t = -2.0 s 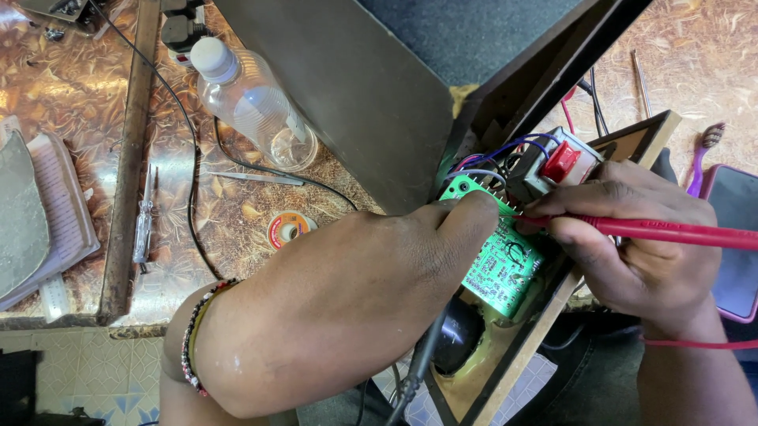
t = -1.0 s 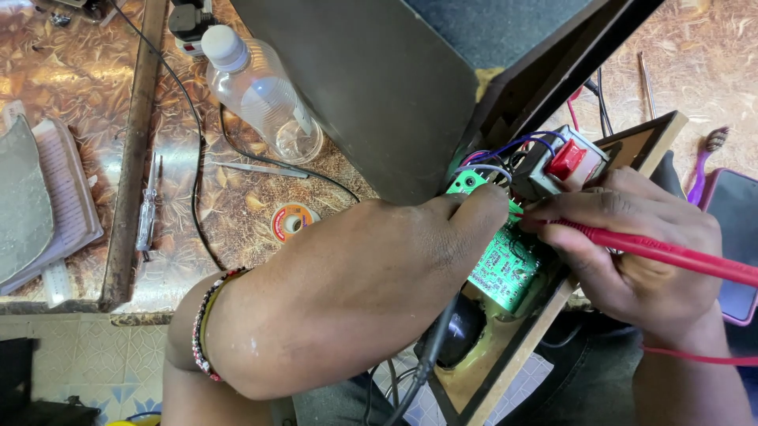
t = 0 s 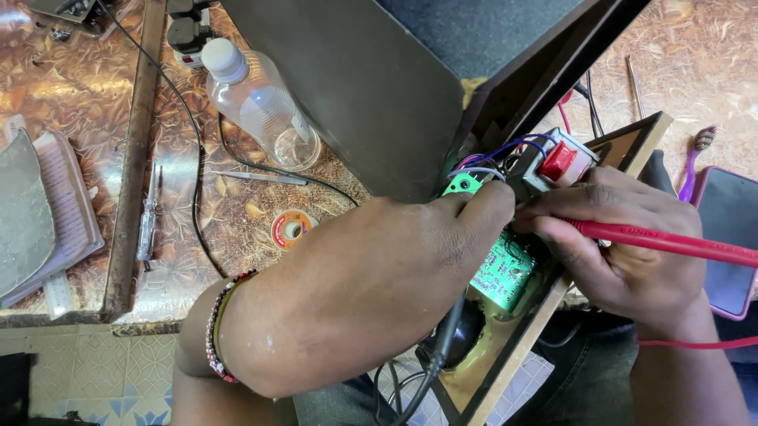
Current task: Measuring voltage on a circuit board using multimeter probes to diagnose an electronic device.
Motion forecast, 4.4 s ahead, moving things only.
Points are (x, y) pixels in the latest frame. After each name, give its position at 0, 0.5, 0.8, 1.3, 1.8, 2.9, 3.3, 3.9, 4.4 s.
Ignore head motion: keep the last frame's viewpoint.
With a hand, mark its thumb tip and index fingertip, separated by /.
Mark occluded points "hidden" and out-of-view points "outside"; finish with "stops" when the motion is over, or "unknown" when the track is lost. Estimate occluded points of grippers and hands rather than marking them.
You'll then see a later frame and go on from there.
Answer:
black multimeter probe: (451, 317) (454, 319) (458, 319) (456, 320) (457, 323) (454, 308) (458, 305) (470, 290) (504, 242)
left hand: (437, 240)/(465, 236) (446, 245)/(463, 244) (451, 248)/(470, 242) (440, 248)/(467, 246) (447, 251)/(473, 250) (434, 246)/(464, 242) (443, 264)/(483, 238) (437, 255)/(482, 237) (446, 244)/(479, 248)
right hand: (531, 225)/(532, 216) (542, 214)/(542, 210) (537, 219)/(540, 211) (539, 217)/(535, 210) (544, 211)/(535, 208) (534, 225)/(527, 208) (559, 212)/(538, 200) (558, 211)/(535, 197) (563, 208)/(544, 197)

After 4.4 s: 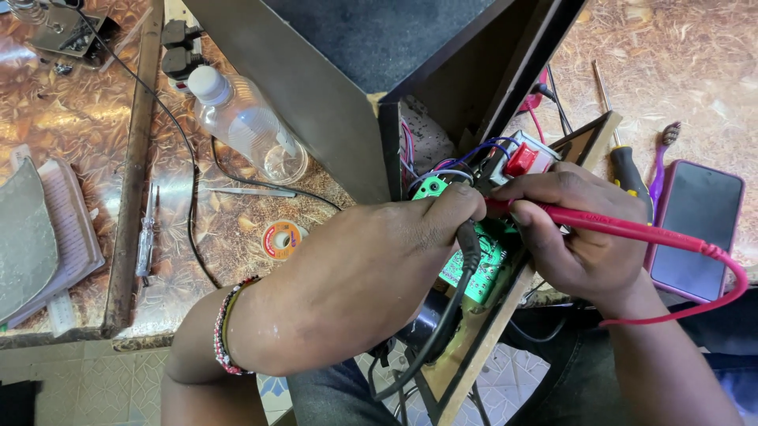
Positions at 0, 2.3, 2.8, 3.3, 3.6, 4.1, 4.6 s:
red multimeter probe: (598, 222) hidden hidden (530, 237) (581, 258) (579, 255) (578, 249)
black multimeter probe: (467, 237) hidden hidden hidden (435, 228) (449, 222) (458, 218)

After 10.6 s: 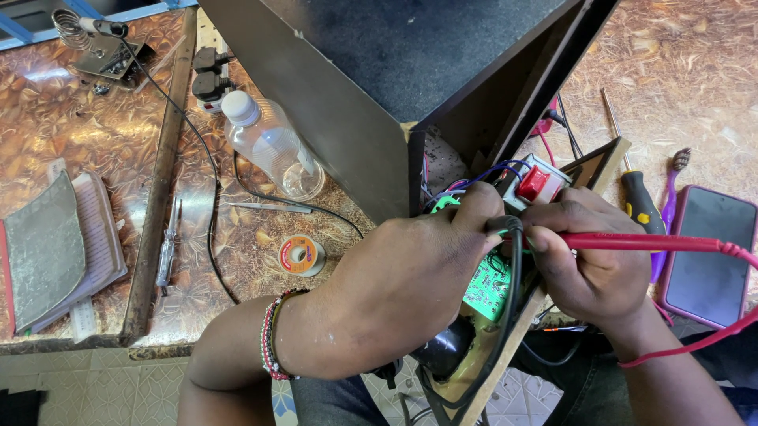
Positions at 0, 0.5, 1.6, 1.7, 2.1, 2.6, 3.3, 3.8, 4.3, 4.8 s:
red multimeter probe: (618, 241) (618, 244) (622, 242) (622, 242) (622, 243) (623, 243) (622, 242) (630, 234) (653, 305) outside
black multimeter probe: (502, 224) (503, 224) (504, 224) (504, 224) (505, 224) (505, 223) (506, 223) (507, 216) (497, 319) outside
left hand: (484, 247)/(483, 228) (480, 244)/(486, 231) (470, 244)/(488, 232) (465, 245)/(489, 234) (487, 246)/(485, 226) (476, 244)/(484, 221) (478, 245)/(485, 218) (489, 243)/(481, 238) (495, 374)/(493, 351) outside
right hand: (540, 231)/(525, 228) (536, 234)/(521, 229) (542, 231)/(526, 222) (544, 231)/(526, 224) (544, 234)/(526, 225) (541, 230)/(526, 221) (543, 234)/(527, 225) (538, 232)/(522, 219) outside/(598, 330) outside

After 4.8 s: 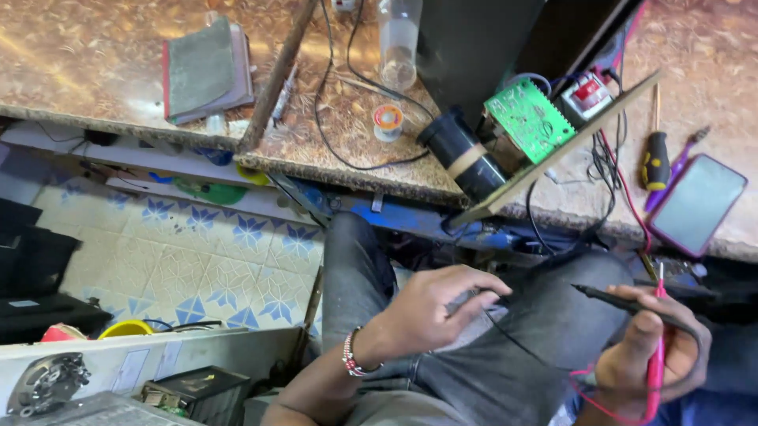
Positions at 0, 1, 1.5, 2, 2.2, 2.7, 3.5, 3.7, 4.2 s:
red multimeter probe: (657, 337) (571, 314) (490, 314) (490, 314) (490, 314) (490, 314) hidden hidden hidden
soldering iron: hidden hidden hidden hidden outside (384, 192) (452, 267) (440, 264) (436, 259)
left hand: (493, 300)/(506, 292) (346, 111)/(346, 115) unknown
right hand: (650, 319)/(651, 306) (584, 294)/(590, 258) (603, 274)/(622, 254) (609, 266)/(618, 251) (640, 267)/(650, 251) (540, 276)/(510, 246) (405, 283)/(393, 290) (390, 291)/(376, 291) (392, 274)/(383, 278)

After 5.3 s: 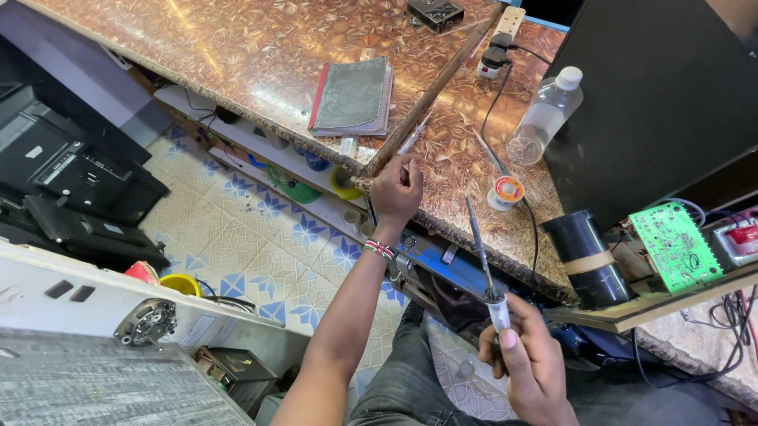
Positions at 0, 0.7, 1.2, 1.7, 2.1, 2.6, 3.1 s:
soldering iron: (499, 311) (483, 312) (599, 327) (438, 127) outside outside hidden
left hand: (413, 162)/(418, 161) (410, 166)/(417, 164) (424, 167)/(431, 169) (410, 145)/(410, 172) outside/(449, 8) outside outside
right hand: (506, 330)/(494, 300) (532, 384)/(497, 319) (536, 353)/(577, 337) (425, 178)/(453, 142) (433, 149)/(464, 130) (431, 195)/(460, 177) (437, 185)/(460, 171)

